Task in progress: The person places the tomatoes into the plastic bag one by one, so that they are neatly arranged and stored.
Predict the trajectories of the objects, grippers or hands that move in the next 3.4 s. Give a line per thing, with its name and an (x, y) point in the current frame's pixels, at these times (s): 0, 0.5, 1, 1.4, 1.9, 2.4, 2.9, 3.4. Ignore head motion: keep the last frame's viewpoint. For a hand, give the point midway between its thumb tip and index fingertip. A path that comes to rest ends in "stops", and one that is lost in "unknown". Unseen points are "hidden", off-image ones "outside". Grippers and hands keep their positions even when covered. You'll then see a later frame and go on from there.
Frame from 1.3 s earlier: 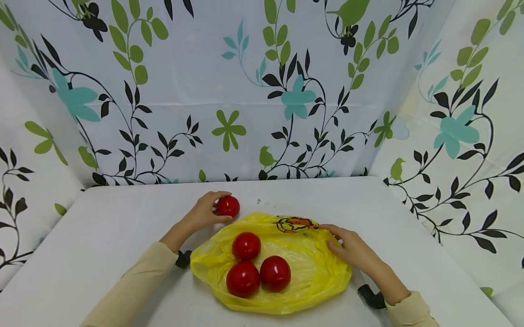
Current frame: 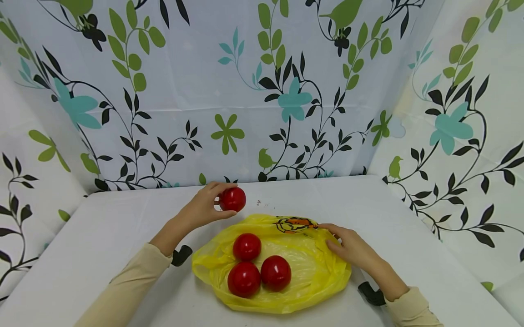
red tomato: (232, 199) (241, 201) (253, 205) (259, 210) (266, 226) (272, 234) (274, 238) (274, 240)
left hand: (232, 200) (242, 202) (253, 207) (259, 212) (267, 227) (272, 235) (275, 239) (274, 240)

